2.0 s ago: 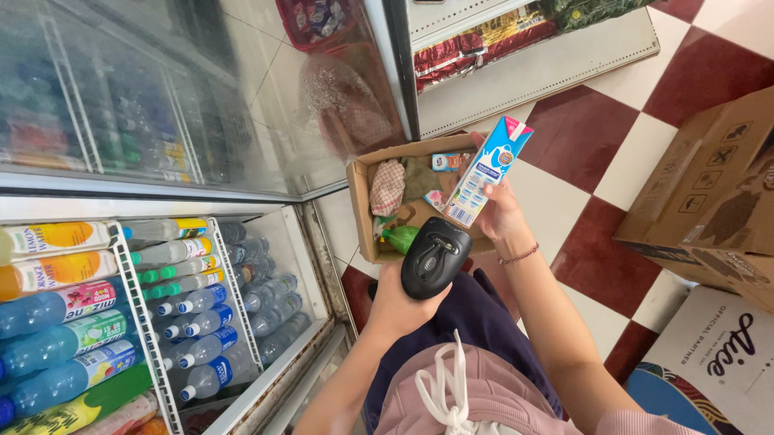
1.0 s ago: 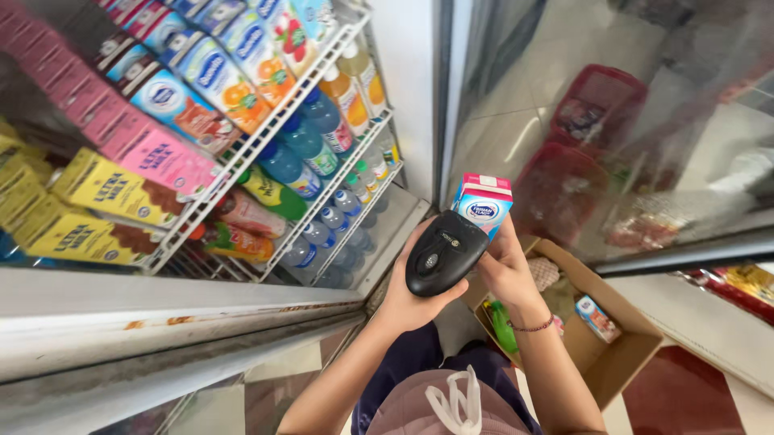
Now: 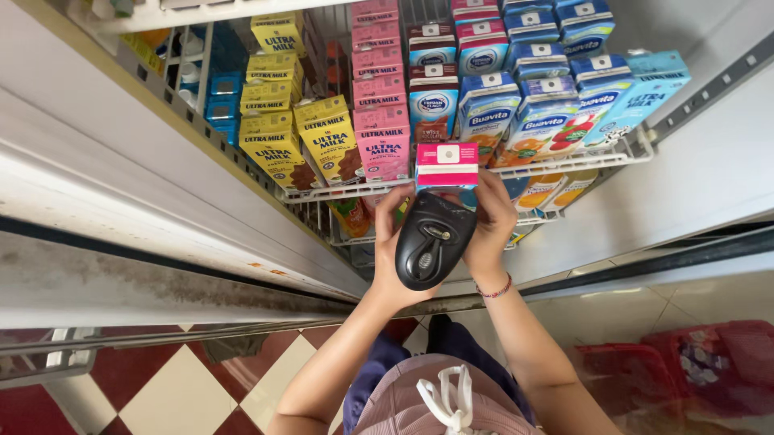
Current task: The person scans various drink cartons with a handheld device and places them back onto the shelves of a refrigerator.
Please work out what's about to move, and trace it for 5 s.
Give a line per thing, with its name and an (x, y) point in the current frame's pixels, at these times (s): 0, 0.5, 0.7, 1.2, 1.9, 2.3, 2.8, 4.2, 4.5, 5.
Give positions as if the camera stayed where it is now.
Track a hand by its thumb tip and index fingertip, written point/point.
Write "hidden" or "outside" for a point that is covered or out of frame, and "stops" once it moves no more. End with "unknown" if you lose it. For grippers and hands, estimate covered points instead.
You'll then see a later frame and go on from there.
black handheld barcode scanner: (434, 239) (438, 209) (437, 203) (442, 200) (440, 199) (434, 206) (502, 319) outside outside outside
blue and pink milk carton: (446, 170) (452, 151) (453, 148) (453, 145) (445, 141) (386, 138) stops
left hand: (449, 253)/(443, 218) (445, 223)/(436, 181) (446, 218)/(433, 172) (452, 220)/(424, 158) (450, 217)/(416, 157) (442, 220)/(423, 172) (513, 335)/(516, 310) outside outside outside
right hand: (446, 196)/(464, 169) (447, 177)/(459, 155) (443, 174)/(458, 149) (443, 171)/(458, 144) (443, 165)/(456, 143) (450, 176)/(464, 152) (535, 338)/(549, 330) outside outside outside

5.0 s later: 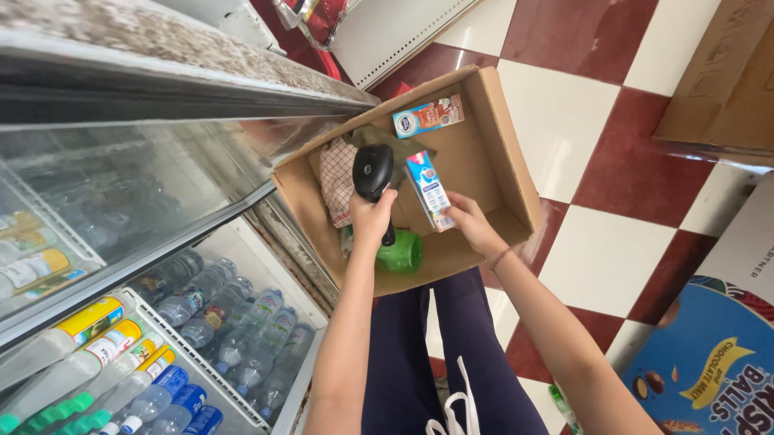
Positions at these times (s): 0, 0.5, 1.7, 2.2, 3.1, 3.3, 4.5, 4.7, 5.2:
black handheld barcode scanner: (373, 174) (432, 346) outside outside outside outside outside outside outside
blue and pink milk carton: (429, 191) (501, 188) (470, 290) outside outside outside outside outside outside
left hand: (392, 191)/(387, 186) (450, 375)/(440, 353) outside outside outside outside outside outside outside
right hand: (444, 210)/(435, 196) (481, 259)/(482, 207) outside/(469, 358) outside outside outside outside outside outside

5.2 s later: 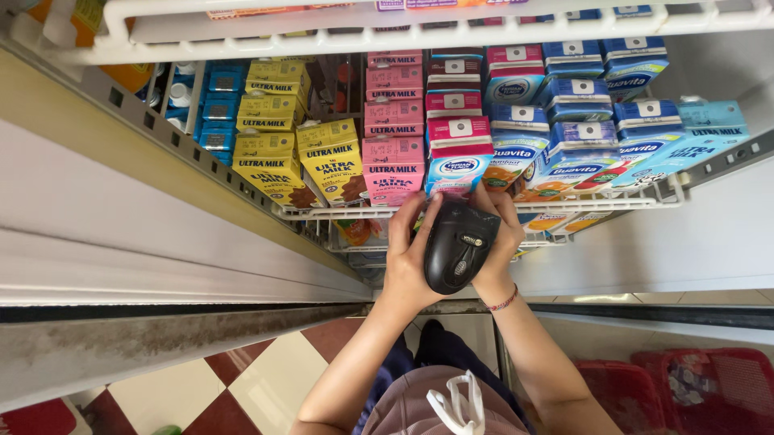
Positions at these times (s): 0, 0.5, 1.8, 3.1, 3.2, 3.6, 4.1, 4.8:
black handheld barcode scanner: (460, 247) (460, 247) (461, 295) outside outside outside outside outside
blue and pink milk carton: (458, 157) (462, 153) (441, 166) stops
left hand: (469, 260)/(435, 197) (466, 257)/(429, 197) (471, 301)/(462, 266) outside outside outside outside outside
right hand: (456, 215)/(479, 176) (455, 205)/(475, 174) (475, 263)/(499, 240) outside outside outside outside outside

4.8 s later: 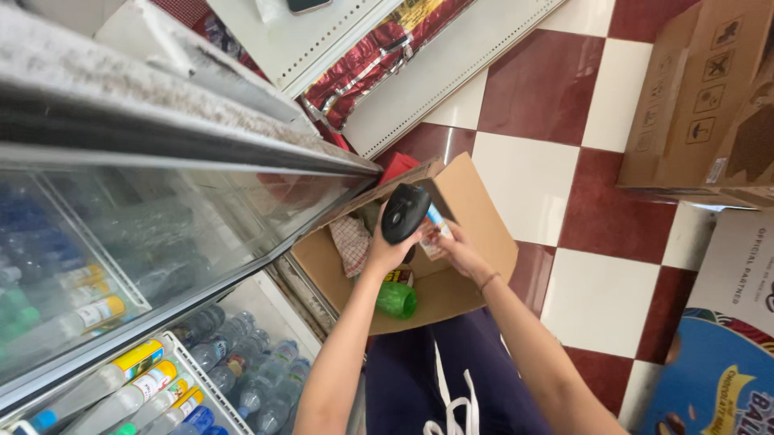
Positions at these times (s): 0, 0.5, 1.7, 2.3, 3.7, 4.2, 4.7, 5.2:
black handheld barcode scanner: (404, 214) (357, 226) (408, 272) (390, 392) outside outside outside outside
blue and brown chocolate milk carton: (434, 230) (489, 165) (465, 197) (428, 257) outside outside outside outside
open cardboard box: (409, 248) (414, 217) (452, 184) stops
left hand: (420, 234)/(398, 197) (367, 238)/(347, 228) (422, 294)/(417, 281) (405, 421)/(399, 408) outside outside outside outside
right hand: (434, 237)/(429, 218) (500, 183)/(497, 165) (476, 210)/(449, 177) (440, 272)/(413, 214) outside outside outside outside

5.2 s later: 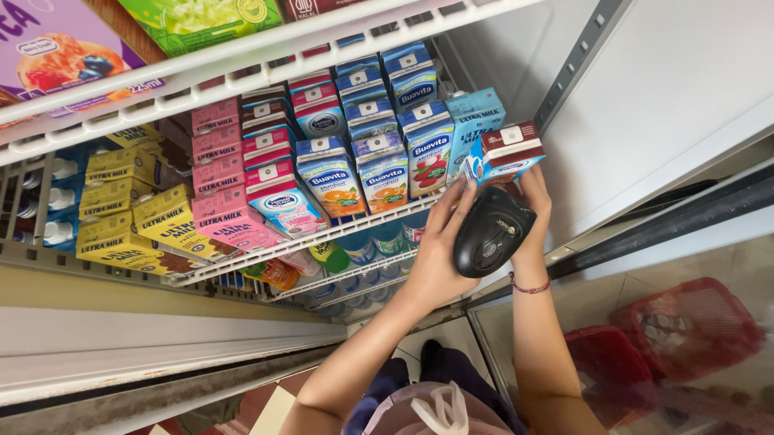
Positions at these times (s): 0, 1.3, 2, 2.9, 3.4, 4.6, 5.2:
black handheld barcode scanner: (492, 231) (482, 199) (462, 261) outside outside outside outside
blue and brown chocolate milk carton: (504, 155) (483, 129) (325, 174) stops
left hand: (488, 258)/(472, 182) (477, 225)/(452, 153) (461, 279)/(455, 219) outside outside outside outside
right hand: (493, 182)/(502, 154) (470, 171)/(488, 133) (472, 206)/(489, 175) outside outside outside outside

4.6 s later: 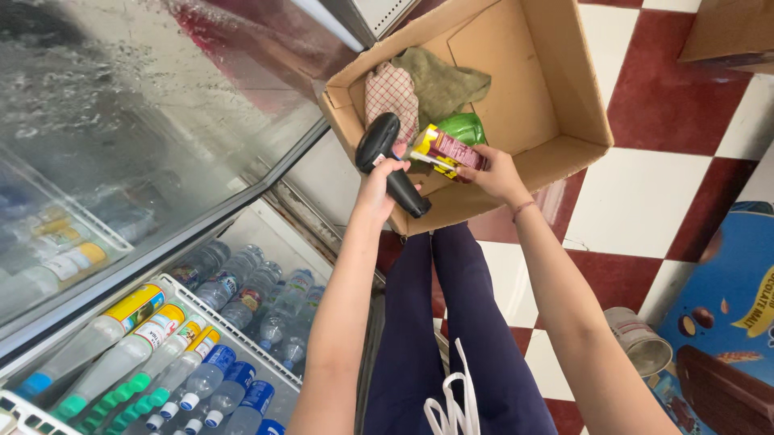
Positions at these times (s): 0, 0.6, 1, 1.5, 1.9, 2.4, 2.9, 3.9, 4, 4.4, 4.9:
black handheld barcode scanner: (383, 152) (398, 257) outside outside outside outside outside hidden hidden hidden hidden
yellow and maroon tea carton: (449, 152) (462, 167) (469, 205) (495, 229) (457, 250) (210, 323) outside hidden hidden hidden hidden
left hand: (399, 167)/(401, 150) (421, 307)/(427, 249) outside outside outside outside outside unknown
right hand: (459, 172)/(468, 154) (482, 229)/(455, 193) (443, 412)/(450, 280) outside/(417, 421) outside outside outside unknown

